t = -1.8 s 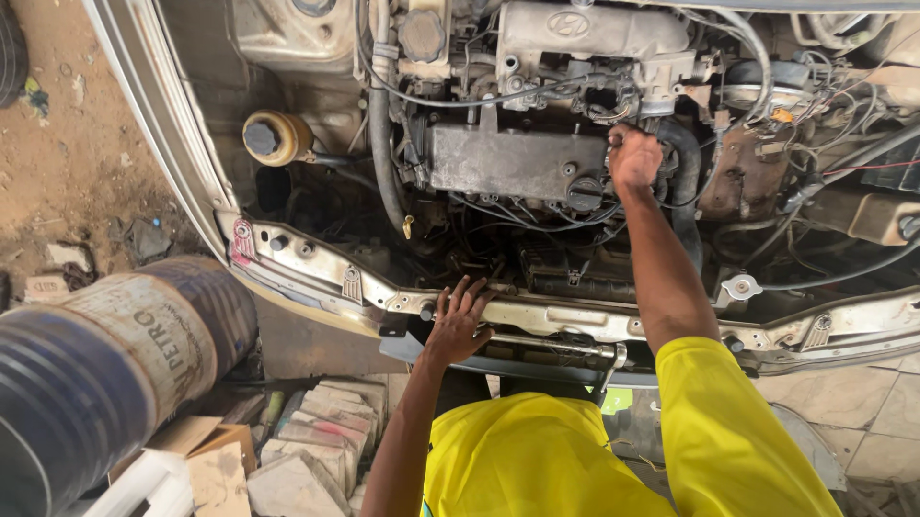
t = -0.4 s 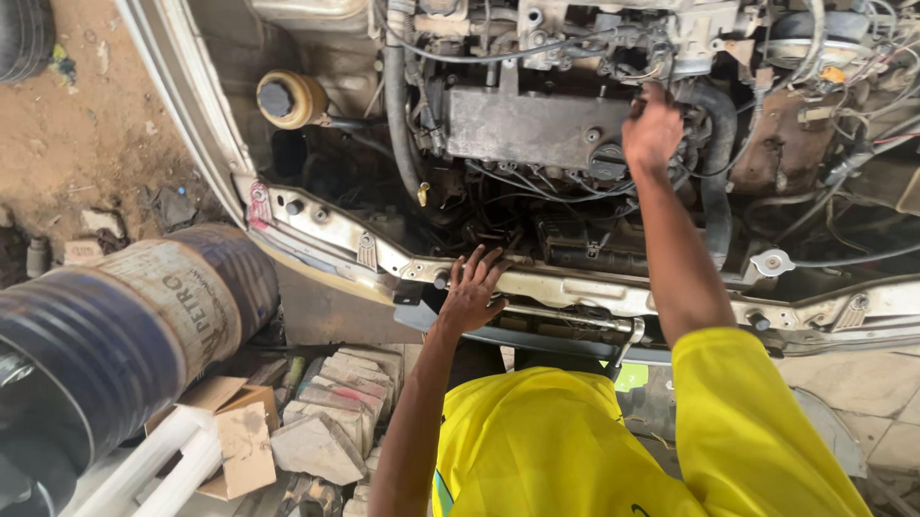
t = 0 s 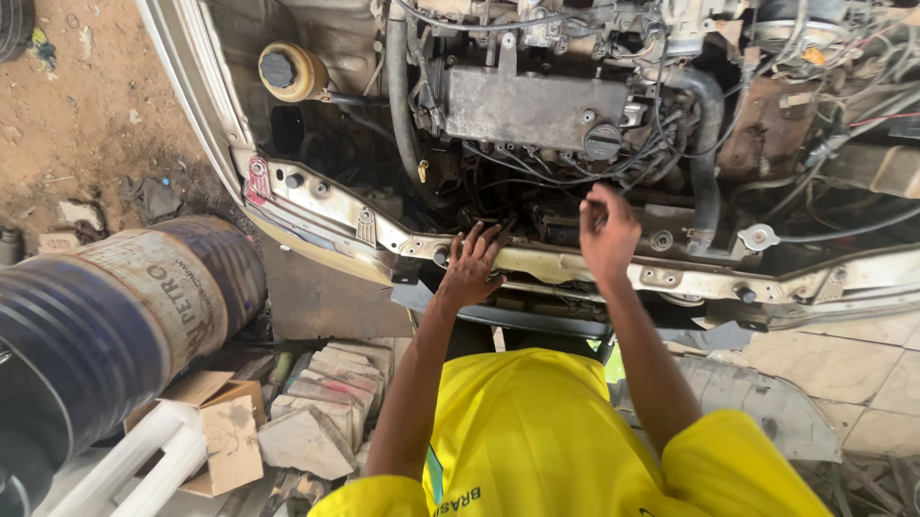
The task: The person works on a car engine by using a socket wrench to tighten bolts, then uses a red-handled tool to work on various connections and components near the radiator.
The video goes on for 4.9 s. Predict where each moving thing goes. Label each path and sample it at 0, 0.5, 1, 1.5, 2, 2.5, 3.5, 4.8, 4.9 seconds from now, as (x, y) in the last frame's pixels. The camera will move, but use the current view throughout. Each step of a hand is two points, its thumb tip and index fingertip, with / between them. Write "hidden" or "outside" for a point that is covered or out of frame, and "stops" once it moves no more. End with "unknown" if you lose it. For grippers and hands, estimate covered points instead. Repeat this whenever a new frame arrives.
chrome ratchet wrench with extension bar: (592, 302) (595, 320) (658, 317) (648, 287) (644, 282) (642, 267) (657, 279) (637, 283) (635, 284)
left hand: (502, 278)/(506, 235) (501, 273)/(498, 228) (456, 149)/(422, 122) (450, 119)/(430, 104) (431, 129)/(423, 119) (399, 135)/(393, 128) (441, 132)/(431, 120) (437, 168)/(413, 150) (447, 186)/(426, 165)
right hand: (587, 205)/(596, 191) (600, 302)/(621, 289) (638, 343)/(674, 337) (604, 341)/(633, 335) (596, 336)/(612, 331) (593, 330)/(612, 323) (600, 339)/(627, 331) (588, 336)/(613, 329) (588, 334)/(612, 329)

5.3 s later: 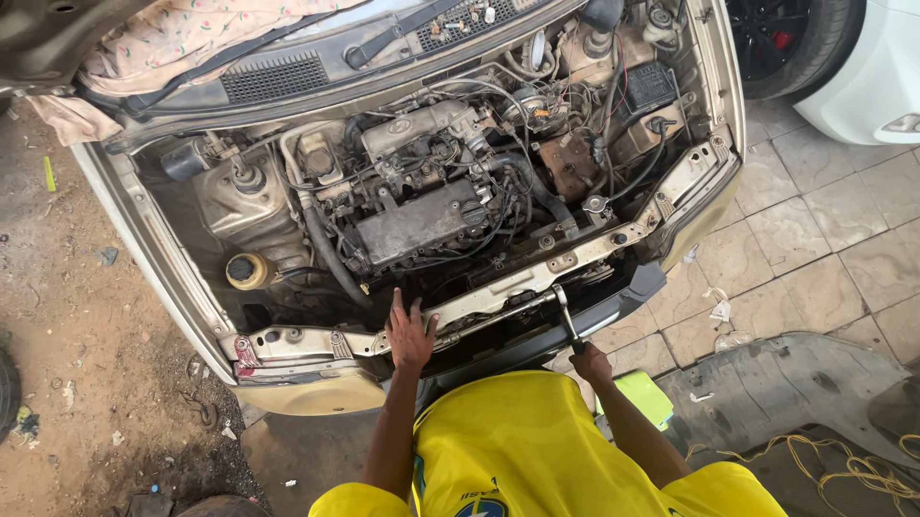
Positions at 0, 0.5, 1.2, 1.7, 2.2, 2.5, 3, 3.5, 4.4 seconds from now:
chrome ratchet wrench with extension bar: (561, 297) (562, 297) (558, 295) (554, 303) (592, 317) (627, 298) (667, 248) (641, 206) (537, 178)
left hand: (437, 317)/(418, 298) (439, 317)/(422, 305) (436, 318)/(422, 308) (430, 317)/(418, 312) (430, 318)/(418, 312) (436, 321)/(425, 315) (429, 313)/(415, 308) (492, 362)/(476, 348) (460, 468)/(446, 472)
right hand: (565, 352)/(577, 344) (562, 346)/(574, 334) (565, 354)/(574, 360) (566, 370)/(577, 367) (588, 390)/(600, 386) (603, 383)/(621, 382) (669, 327)/(688, 323) (666, 278)/(681, 273) (568, 234)/(582, 226)

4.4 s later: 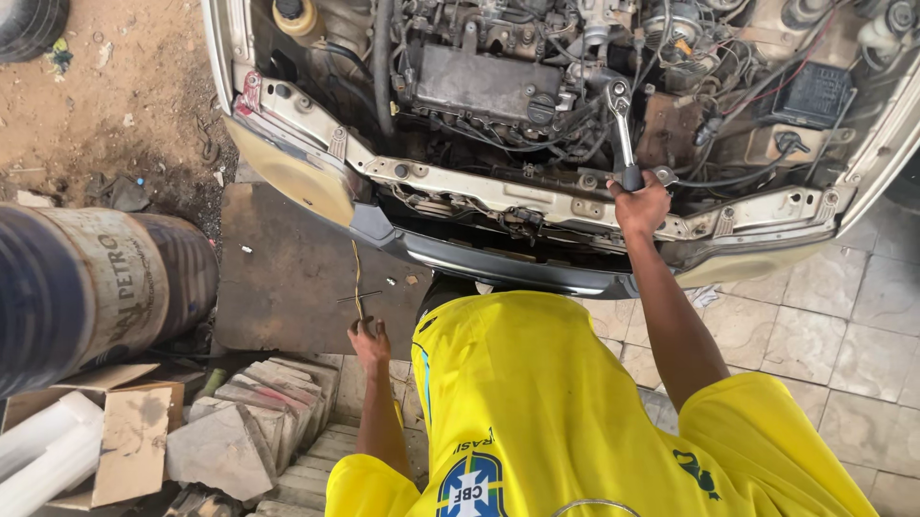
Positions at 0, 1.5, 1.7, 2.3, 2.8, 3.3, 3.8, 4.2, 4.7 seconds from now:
chrome ratchet wrench with extension bar: (620, 105) (578, 127) (570, 128) (565, 140) (563, 128) (574, 134) (564, 144) (581, 133) (575, 135)
left hand: (380, 314)/(368, 309) (373, 260)/(370, 252) (405, 221)/(407, 209) (568, 136)/(569, 127) (577, 112)/(568, 119) (576, 132)/(570, 130) (577, 125)/(568, 135) (577, 140)/(573, 136) (589, 118)/(582, 124)
right hand: (609, 182)/(629, 184) (636, 172)/(637, 159) (641, 167)/(638, 148) (642, 155)/(638, 131) (564, 203)/(583, 178) (648, 143)/(658, 105) (588, 218)/(616, 208) (650, 118)/(659, 79) (571, 216)/(595, 208)

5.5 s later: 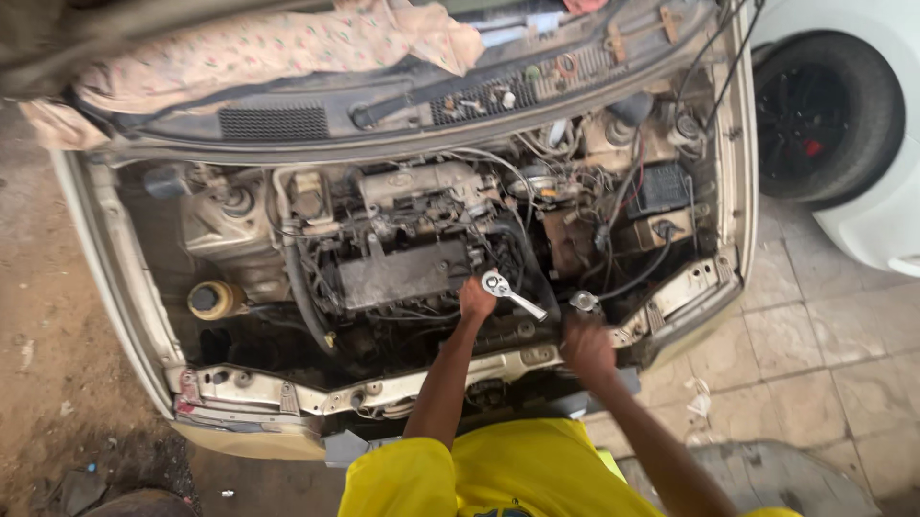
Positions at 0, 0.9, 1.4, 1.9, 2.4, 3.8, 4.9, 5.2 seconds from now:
left hand: (499, 273)/(496, 279) (502, 282)/(501, 286) (501, 281)/(499, 287) (497, 290)/(495, 280) (497, 281)/(495, 280) (499, 293)/(496, 288) (485, 272)/(483, 288) (502, 291)/(494, 290)
right hand: (556, 359)/(567, 323) (581, 290)/(574, 259) (550, 356)/(567, 341) (568, 264)/(562, 238) (522, 379)/(548, 365) (577, 318)/(581, 299) (527, 369)/(538, 349) (556, 247)/(552, 223)

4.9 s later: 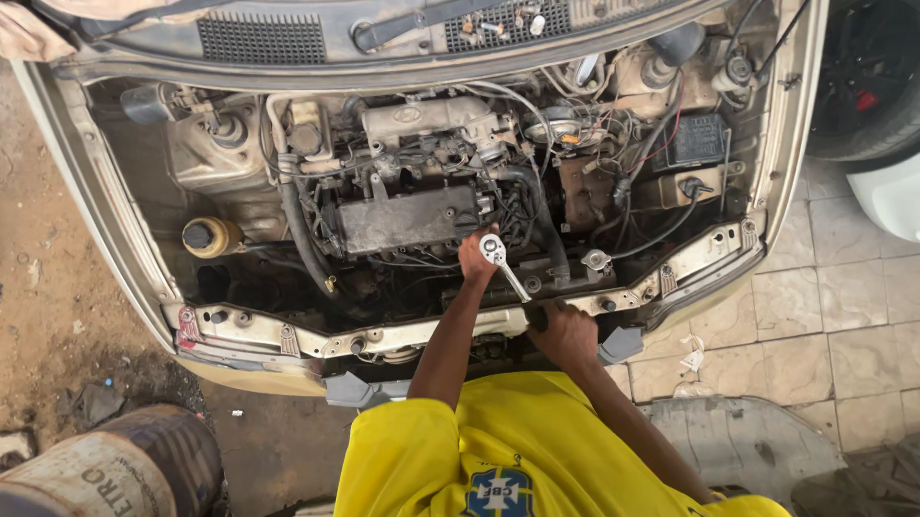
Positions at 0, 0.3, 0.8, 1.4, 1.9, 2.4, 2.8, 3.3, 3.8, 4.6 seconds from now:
chrome ratchet wrench with extension bar: (496, 254) (515, 245) (511, 241) (508, 242) (507, 244) (504, 254) (500, 241) (506, 260) (506, 245) (501, 252)
left hand: (496, 224)/(493, 240) (513, 245)/(504, 243) (511, 232)/(503, 237) (508, 241)/(504, 236) (506, 234)/(502, 236) (504, 237)/(500, 239) (502, 248)/(497, 240) (509, 237)/(504, 241) (506, 251)/(498, 243) (505, 238)/(499, 235)
right hand: (534, 331)/(546, 311) (577, 204)/(577, 176) (556, 221)/(557, 208) (564, 238)/(554, 214) (568, 261)/(568, 230) (563, 279)/(561, 257) (545, 188)/(528, 169) (535, 342)/(550, 325) (560, 185)/(544, 168) (505, 346)/(531, 324)

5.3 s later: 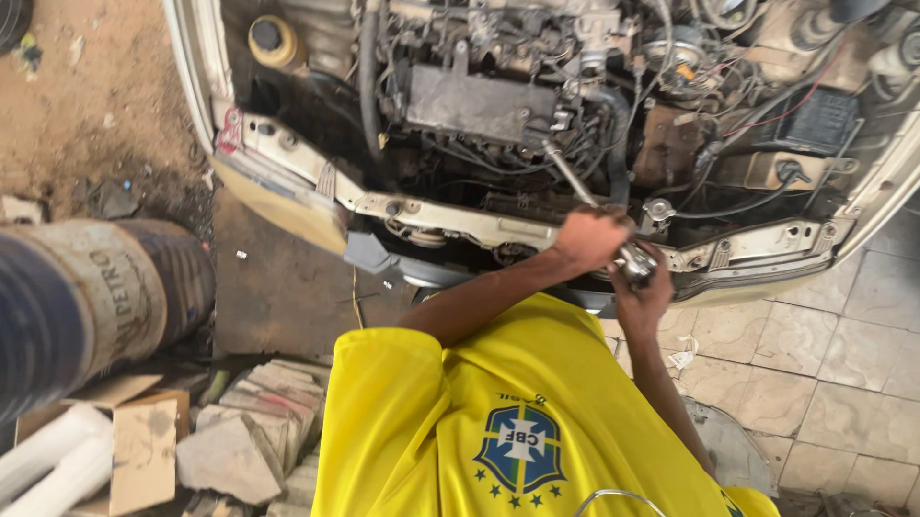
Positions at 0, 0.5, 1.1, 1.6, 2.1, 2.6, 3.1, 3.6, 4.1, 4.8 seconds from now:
chrome ratchet wrench with extension bar: (630, 258) (667, 317) (656, 255) (640, 252) (626, 261) (594, 255) (592, 261) (598, 256) (566, 230) (552, 223)
left hand: (621, 244)/(622, 231) (574, 284)/(566, 262) (561, 245)/(557, 230) (535, 238)/(549, 225) (509, 241)/(532, 230) (480, 245)/(500, 230) (479, 246)/(490, 226) (482, 246)/(488, 217) (454, 326)/(448, 309) (449, 337)/(442, 326)
right hand: (611, 263)/(636, 245) (677, 319)/(683, 314) (646, 262)/(653, 263) (631, 260)/(656, 245) (609, 267)/(636, 253) (583, 263)/(608, 244) (580, 271)/(609, 256) (585, 266)/(596, 268) (564, 249)/(584, 222) (564, 254)/(587, 218)

